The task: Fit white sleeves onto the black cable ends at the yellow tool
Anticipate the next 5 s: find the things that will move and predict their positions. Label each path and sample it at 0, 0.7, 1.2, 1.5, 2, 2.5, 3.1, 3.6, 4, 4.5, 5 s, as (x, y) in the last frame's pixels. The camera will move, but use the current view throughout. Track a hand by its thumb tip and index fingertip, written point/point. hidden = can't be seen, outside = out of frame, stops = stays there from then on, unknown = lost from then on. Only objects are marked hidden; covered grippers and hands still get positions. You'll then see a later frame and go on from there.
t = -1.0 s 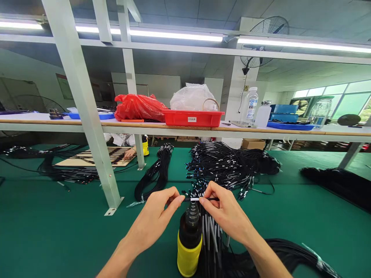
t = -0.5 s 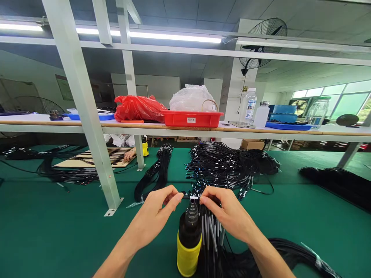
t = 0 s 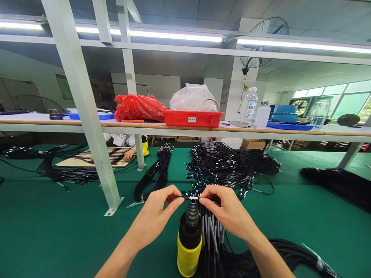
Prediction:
left hand: (184, 196)/(181, 206) (184, 196)/(184, 203) (182, 198)/(183, 198) (183, 194)/(180, 207) (182, 195)/(181, 203) (184, 196)/(180, 208) (182, 192)/(175, 211) (182, 191)/(168, 217) (183, 195)/(181, 204) (182, 199)/(176, 218) (184, 194)/(179, 209)
right hand: (202, 198)/(201, 206) (203, 197)/(202, 204) (203, 198)/(201, 203) (202, 196)/(202, 208) (201, 198)/(203, 206) (203, 199)/(203, 211) (201, 199)/(202, 214) (204, 193)/(212, 211) (204, 194)/(209, 205) (203, 192)/(212, 212) (203, 194)/(207, 207)

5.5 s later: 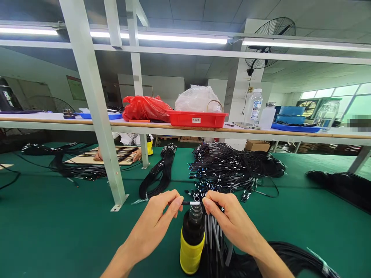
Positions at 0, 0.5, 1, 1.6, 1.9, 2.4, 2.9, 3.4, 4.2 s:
black cable with white sleeve: (195, 203) (193, 204) (197, 204) (197, 198) (198, 195) (198, 196) (195, 195) (197, 200) (198, 197)
left hand: (183, 196)/(176, 216) (181, 195)/(175, 217) (185, 199)/(180, 214) (186, 188)/(178, 208) (188, 190)/(183, 205) (187, 189)/(180, 207) (185, 189)/(181, 202) (186, 191)/(177, 212) (189, 187)/(182, 207)
right hand: (204, 197)/(214, 216) (203, 203)/(210, 217) (205, 200)/(213, 218) (206, 197)/(209, 211) (206, 196)/(208, 207) (205, 195)/(208, 209) (202, 195)/(208, 209) (208, 200)/(206, 215) (207, 191)/(211, 207)

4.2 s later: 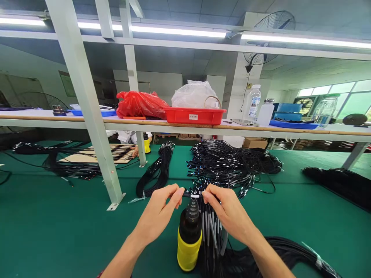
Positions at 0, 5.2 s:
left hand: (185, 187)/(178, 207) outside
right hand: (204, 190)/(208, 206) outside

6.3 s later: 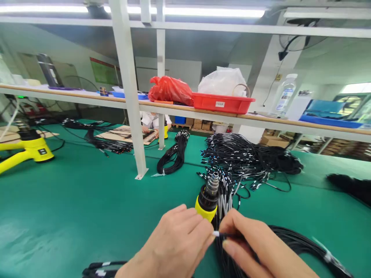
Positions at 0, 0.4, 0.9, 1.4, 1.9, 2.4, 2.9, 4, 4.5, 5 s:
black cable with white sleeve: (217, 234) (220, 182) (218, 172) (218, 170) stops
left hand: (211, 237)/(210, 246) (208, 183)/(206, 188) (208, 165)/(200, 180) (209, 163)/(202, 177) (210, 165)/(205, 175) (209, 162)/(203, 178) (211, 165)/(207, 172) (209, 162)/(202, 176) stops

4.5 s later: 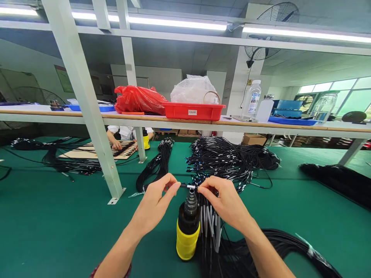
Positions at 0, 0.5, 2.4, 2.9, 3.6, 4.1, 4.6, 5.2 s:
black cable with white sleeve: (191, 187) (190, 188) (229, 201) (232, 201) hidden hidden hidden hidden
black cable with white sleeve: hidden hidden hidden hidden (177, 207) (193, 194) (193, 188) (194, 187)
right hand: (201, 188)/(200, 197) (199, 188)/(201, 198) (236, 198)/(236, 202) (237, 190)/(236, 195) (199, 212)/(192, 217) (199, 191)/(207, 198) (199, 186)/(207, 193) (200, 188)/(204, 195)

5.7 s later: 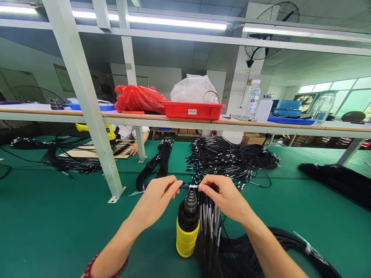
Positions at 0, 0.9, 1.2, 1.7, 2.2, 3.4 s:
left hand: (183, 180)/(177, 197) (182, 182)/(175, 197) (182, 184)/(178, 190) (180, 181)/(173, 196) (179, 180)/(170, 199) (179, 177)/(171, 196)

